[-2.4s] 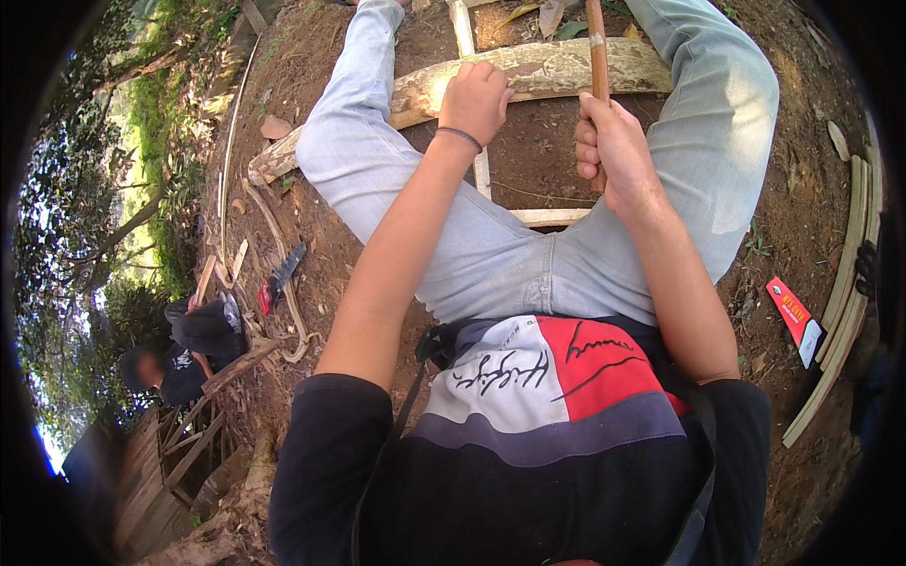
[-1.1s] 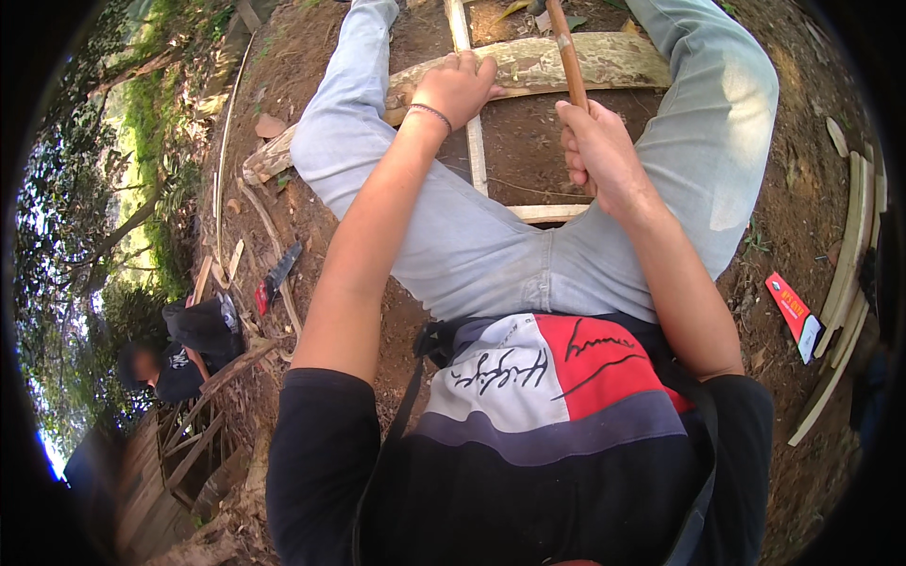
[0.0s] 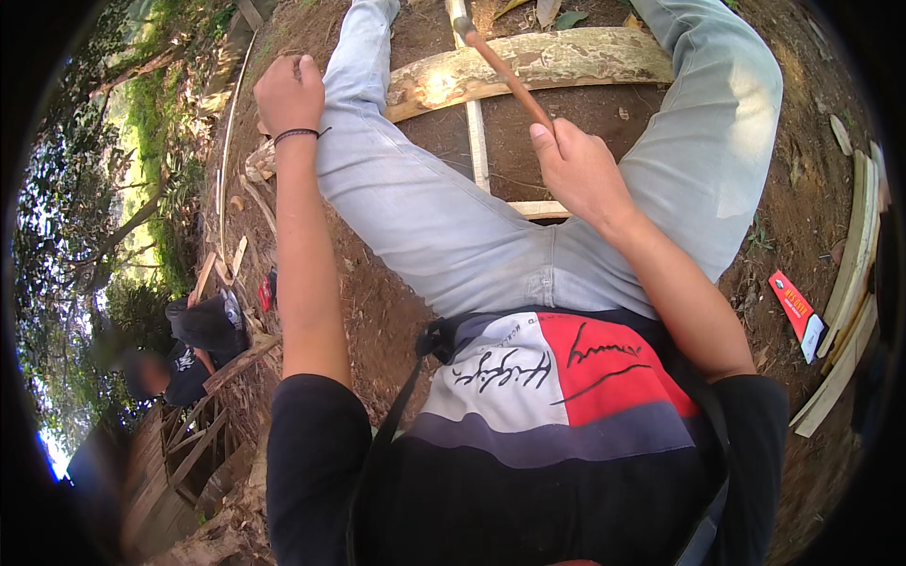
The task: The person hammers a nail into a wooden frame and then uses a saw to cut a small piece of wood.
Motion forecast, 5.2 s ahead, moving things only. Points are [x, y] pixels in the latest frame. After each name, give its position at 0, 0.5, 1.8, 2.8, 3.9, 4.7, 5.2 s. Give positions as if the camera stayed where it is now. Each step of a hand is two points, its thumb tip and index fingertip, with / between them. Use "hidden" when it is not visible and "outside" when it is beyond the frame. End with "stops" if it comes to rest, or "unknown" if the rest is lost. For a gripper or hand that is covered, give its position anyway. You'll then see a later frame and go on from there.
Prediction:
hammer with wooden handle: [510, 78] [475, 110] [499, 103] [480, 39] [471, 81] [485, 126] [482, 79]
left hand: [320, 56]/[312, 61] [341, 70]/[330, 76] [336, 67]/[331, 75] stops
right hand: [536, 130]/[555, 152] [525, 152]/[556, 159] [527, 122]/[551, 154] [500, 135]/[521, 150] [519, 136]/[538, 155] [526, 158]/[552, 165] [523, 126]/[553, 138]

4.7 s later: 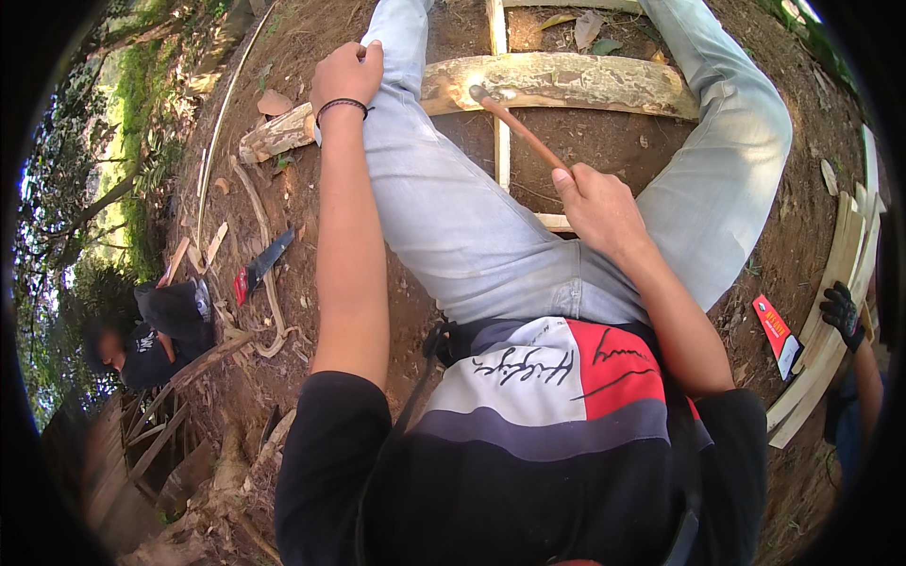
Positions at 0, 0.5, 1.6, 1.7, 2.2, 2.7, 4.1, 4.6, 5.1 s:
hammer with wooden handle: [524, 134] [538, 88] [542, 27] [542, 21] [601, 96] [575, 93] [619, 115] [610, 102] [614, 102]
left hand: [376, 45]/[365, 54] [374, 44]/[363, 51] [373, 48]/[362, 58] [376, 44]/[364, 55] [455, 56]/[433, 54] [550, 88]/[537, 56] [454, 29]/[451, 33] [532, 107]/[515, 60] [539, 99]/[528, 57]
right hand: [562, 171]/[581, 181] [573, 141]/[594, 156] [551, 9]/[547, 35] [555, 69]/[552, 89] [621, 163]/[634, 174] [602, 151]/[611, 159] [620, 157]/[624, 164] [610, 146]/[610, 156] [609, 148]/[613, 157]

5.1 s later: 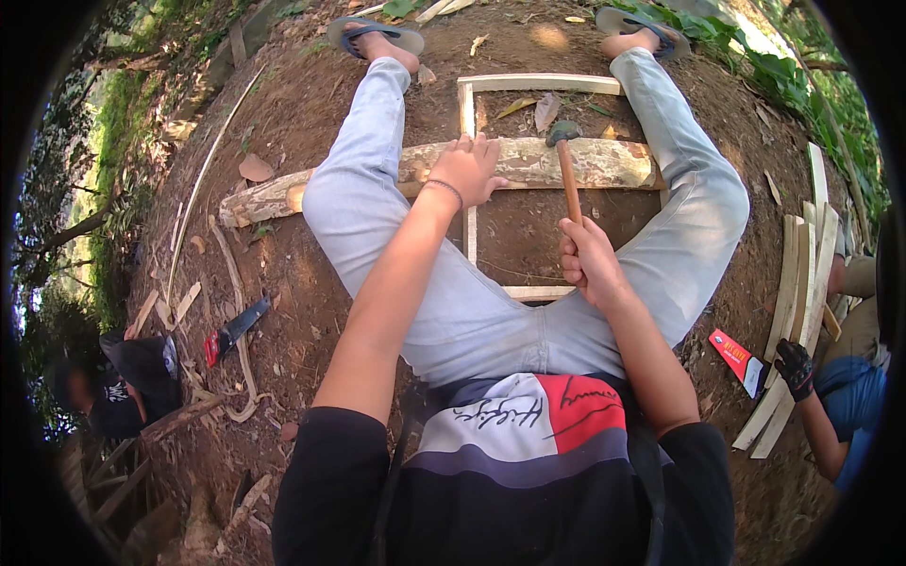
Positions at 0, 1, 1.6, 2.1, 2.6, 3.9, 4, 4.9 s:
left hand: [501, 180]/[493, 140] [493, 163]/[474, 144] [491, 162]/[477, 145] [494, 161]/[481, 148] [491, 162]/[478, 147] [486, 161]/[472, 144] [485, 161]/[473, 142] [448, 128]/[448, 126]

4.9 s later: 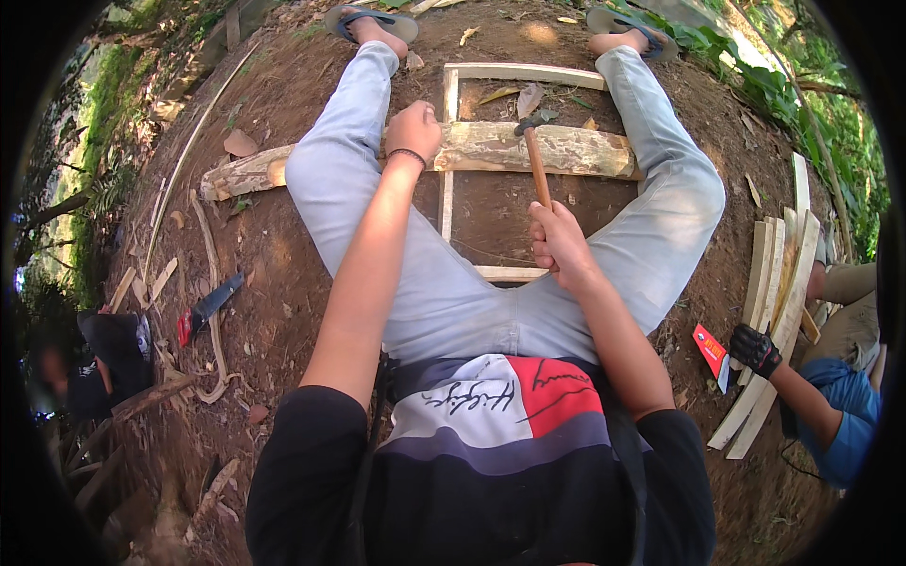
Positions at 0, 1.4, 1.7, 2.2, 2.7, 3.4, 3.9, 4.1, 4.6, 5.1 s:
hammer with wooden handle: [538, 170] [711, 119] [508, 181] [505, 179] [473, 214] [559, 183] [543, 181] [540, 182] [538, 186] [519, 192]
left hand: [430, 111]/[430, 109] [398, 100]/[408, 98] [394, 97]/[404, 95] [397, 103]/[407, 104] [406, 101]/[410, 104] [468, 163]/[458, 126] [464, 159]/[456, 131] [468, 157]/[464, 129] [476, 288]/[479, 264] [333, 142]/[312, 135]
right hand: [535, 205]/[537, 215] [619, 167]/[600, 183] [527, 225]/[527, 246] [529, 224]/[527, 245] [493, 255]/[507, 270] [552, 221]/[558, 234] [540, 222]/[541, 236] [535, 219]/[534, 232] [525, 221]/[521, 229] [529, 225]/[530, 235]

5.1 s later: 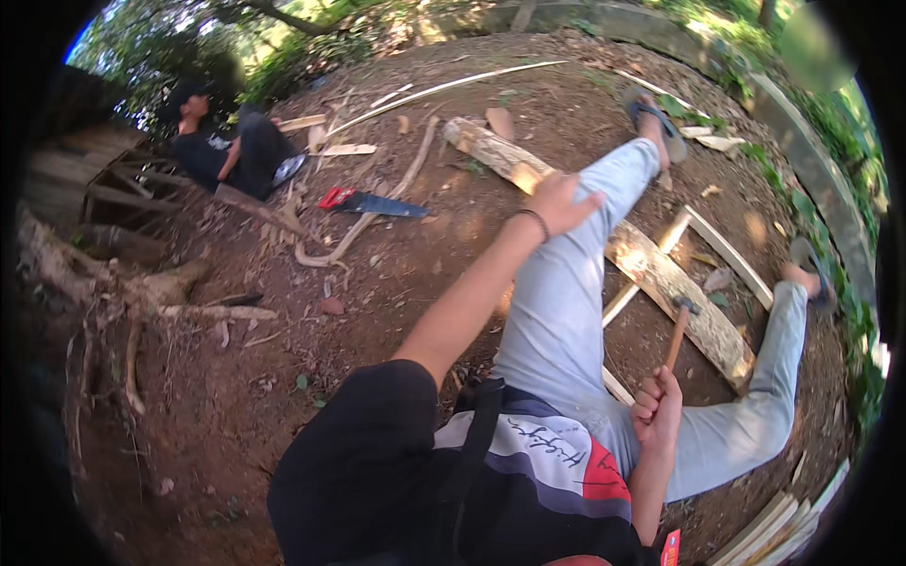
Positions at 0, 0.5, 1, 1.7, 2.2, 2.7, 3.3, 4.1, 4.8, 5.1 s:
hammer with wooden handle: [677, 341] [687, 342] [680, 333] [657, 319] [646, 317] [654, 313] [675, 316] [680, 326] stops
left hand: [599, 204]/[584, 182] [622, 226]/[604, 191] [608, 218]/[596, 176] [637, 206]/[631, 181] [641, 207]/[635, 183] [643, 206]/[637, 183] [649, 217]/[645, 196] [659, 249]/[649, 245] [654, 237]/[641, 232] [653, 233]/[642, 227]
right hand: [664, 367]/[659, 375] [680, 368]/[671, 373] [657, 361]/[656, 371] [632, 343]/[623, 350] [623, 345]/[618, 350] [627, 345]/[628, 347] [648, 345]/[650, 341] [667, 371]/[673, 377] [661, 359]/[668, 359] [660, 354]/[666, 354]

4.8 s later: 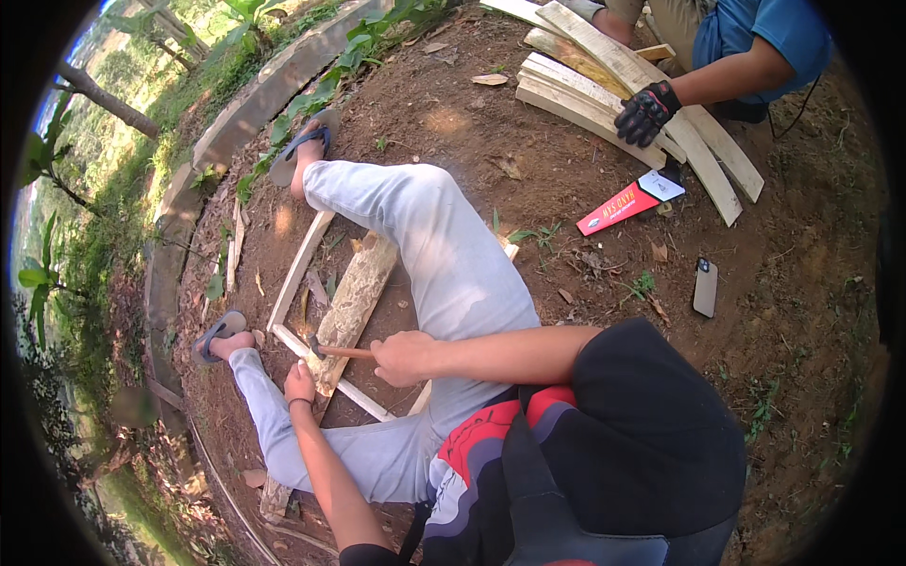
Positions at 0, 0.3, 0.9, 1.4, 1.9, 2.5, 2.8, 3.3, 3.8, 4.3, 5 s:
hammer with wooden handle: [350, 352] [348, 352] [349, 350] [344, 371] [340, 374] [318, 338] [330, 325] [332, 353] [310, 360] [532, 144] [527, 216]
hand saw with red handle: outside outside outside outside outside outside outside outside outside [243, 541] [312, 457]
left hand: [301, 361]/[304, 368] [299, 362]/[301, 367] [301, 361]/[303, 366] [311, 355]/[313, 357] [313, 353]/[313, 354] [234, 449]/[232, 447] [341, 546]/[354, 543] [356, 545]/[363, 530] [334, 546]/[331, 543] outside outside
right hand: [382, 372]/[386, 355] [378, 373]/[383, 356] [381, 370]/[387, 352] [390, 363]/[395, 351] [391, 366]/[395, 353] [370, 327]/[379, 335] [368, 322]/[381, 323] [370, 331]/[379, 331] [367, 347]/[371, 341] [541, 167]/[548, 179] [313, 268]/[270, 238]

